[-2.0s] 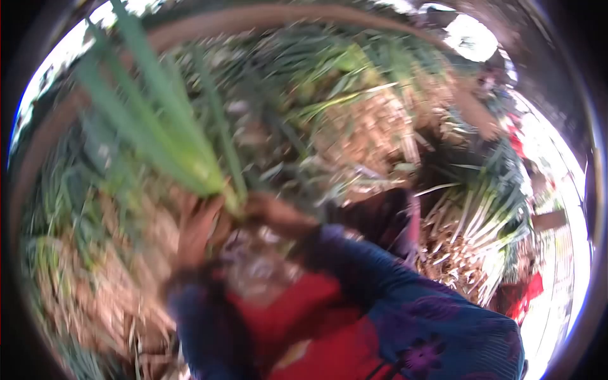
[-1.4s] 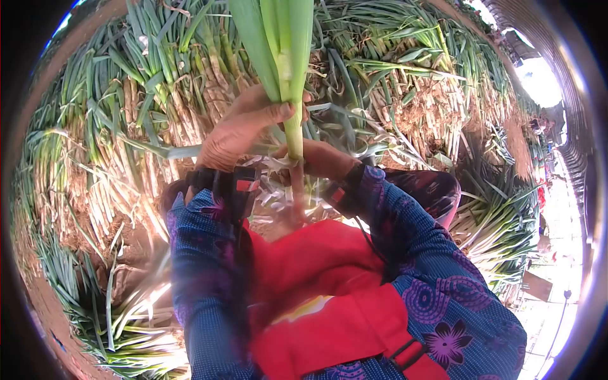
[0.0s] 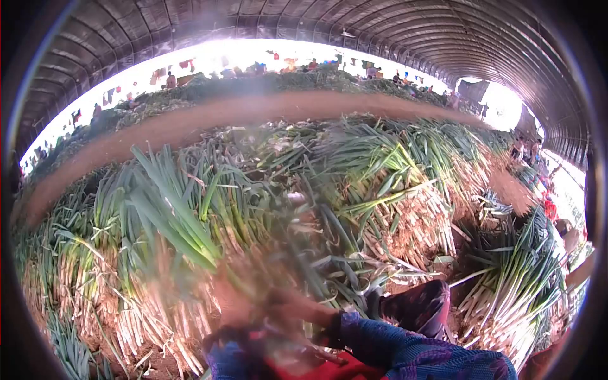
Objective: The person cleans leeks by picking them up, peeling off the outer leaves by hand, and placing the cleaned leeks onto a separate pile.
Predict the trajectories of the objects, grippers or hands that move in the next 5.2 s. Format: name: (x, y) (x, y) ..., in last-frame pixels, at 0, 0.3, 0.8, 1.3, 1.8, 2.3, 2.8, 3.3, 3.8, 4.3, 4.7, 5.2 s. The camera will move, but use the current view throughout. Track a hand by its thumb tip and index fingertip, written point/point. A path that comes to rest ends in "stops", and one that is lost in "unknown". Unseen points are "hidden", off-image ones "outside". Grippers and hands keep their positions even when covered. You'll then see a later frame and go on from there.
leek with long green leaves: (226, 274) (232, 280) (236, 282) (241, 285) (249, 283) (231, 286) (207, 292) (230, 287) (235, 290) (242, 285) (252, 282) (251, 282)
left hand: (238, 262)/(235, 265) (217, 264)/(226, 267) (223, 263)/(228, 266) (232, 263)/(222, 260) (242, 268)/(235, 260) (203, 262)/(209, 265) (169, 269)/(176, 273) (209, 266)/(212, 264) (187, 264)/(187, 263) (230, 268)/(223, 265) (243, 258)/(233, 251) (232, 253)/(243, 258)
right hand: (269, 310)/(270, 305) (267, 316)/(270, 312) (272, 320)/(272, 314) (271, 318)/(266, 310) (273, 313)/(272, 307) (289, 294)/(283, 291) (349, 260)/(345, 263) (270, 315)/(272, 306) (338, 316)/(341, 313) (292, 301)/(287, 293) (308, 313)/(297, 308) (315, 306)/(307, 300)

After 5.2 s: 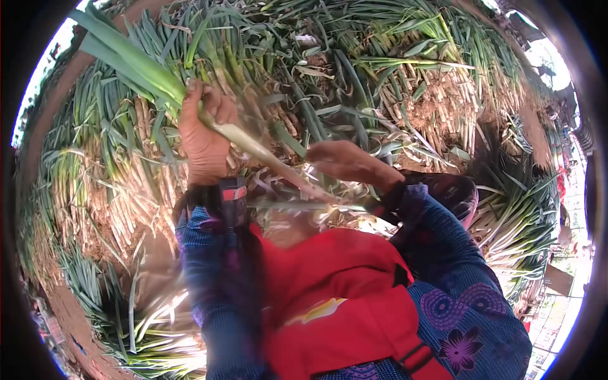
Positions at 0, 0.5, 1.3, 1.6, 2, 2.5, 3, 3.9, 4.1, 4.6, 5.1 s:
leek with long green leaves: (219, 125) (220, 132) (220, 134) (218, 135) (217, 137) (210, 141) (212, 141) (174, 155) (162, 164) (165, 159) (265, 164)
left hand: (190, 83)/(207, 89) (192, 90)/(218, 95) (192, 93)/(221, 93) (188, 93)/(218, 96) (187, 96)/(215, 96) (173, 98)/(205, 98) (178, 97)/(209, 99) (122, 131)/(140, 124) (101, 149)/(114, 145) (114, 145)/(121, 150) (246, 83)/(236, 90)
right hand: (317, 165)/(307, 154) (298, 185)/(287, 177) (286, 184)/(272, 177) (282, 185)/(268, 178) (277, 178)/(267, 173) (274, 172)/(269, 169) (274, 170)/(273, 168) (364, 124)/(362, 130) (409, 125)/(408, 128) (336, 154)/(325, 150) (357, 164)/(348, 157)

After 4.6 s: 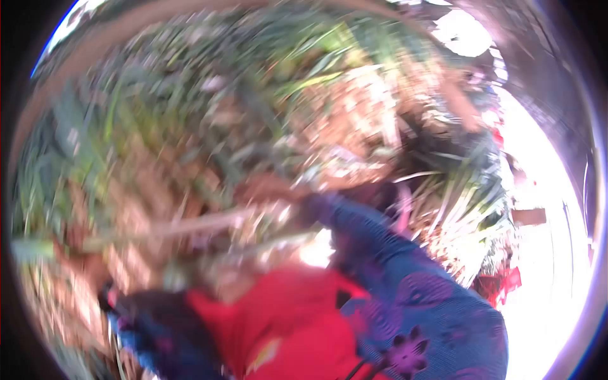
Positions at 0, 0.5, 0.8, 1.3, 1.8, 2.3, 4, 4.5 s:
leek with long green leaves: (103, 241) (179, 232) (194, 228) (168, 210) (111, 228) (105, 251) (104, 280) (80, 369)
left hand: (58, 236)/(65, 240) (143, 162)/(138, 169) (166, 160)/(157, 160) (118, 186)/(114, 179) (63, 214)/(73, 210) (54, 237)/(65, 230) (65, 282)/(72, 276) unknown
right hand: (249, 199)/(238, 198) (266, 205)/(257, 200) (351, 138)/(345, 137) (225, 247)/(219, 229) (231, 247)/(219, 234) (215, 263)/(217, 253) (242, 254)/(228, 234) (206, 281)/(211, 280)

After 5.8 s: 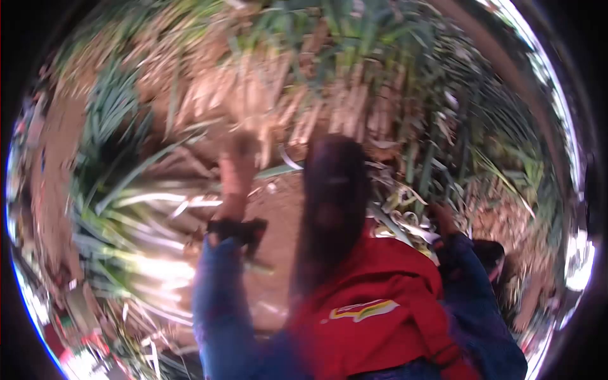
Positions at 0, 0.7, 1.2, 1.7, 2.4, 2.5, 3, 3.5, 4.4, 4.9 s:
leek with long green leaves: hidden (435, 71) (437, 61) (453, 64) (504, 147) (513, 161) (509, 148) (487, 135) (482, 116) (423, 90)
left hand: (252, 144)/(254, 136) (399, 63)/(397, 59) (392, 58)/(391, 55) (395, 63)/(394, 62) (447, 132)/(446, 134) (460, 135)/(460, 137) (474, 106)/(472, 100) (464, 105)/(462, 101) (405, 34)/(403, 49) (397, 35)/(395, 52)
right hand: (432, 203)/(429, 204) (395, 135)/(393, 133) (393, 123)/(390, 114) (420, 135)/(410, 141) (474, 263)/(471, 262) (480, 275)/(477, 272) (472, 223)/(468, 217) (473, 139)/(465, 133) (444, 219)/(445, 217) (453, 220)/(460, 207)

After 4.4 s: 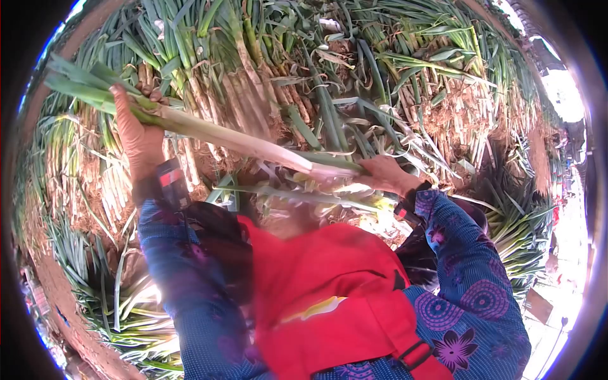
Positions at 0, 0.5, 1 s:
leek with long green leaves: (173, 119) (153, 130) (170, 112)
left hand: (113, 89)/(139, 85) (107, 103)/(135, 99) (169, 73)/(193, 73)
right hand: (356, 179)/(361, 171) (380, 162)/(385, 140) (233, 126)/(238, 99)

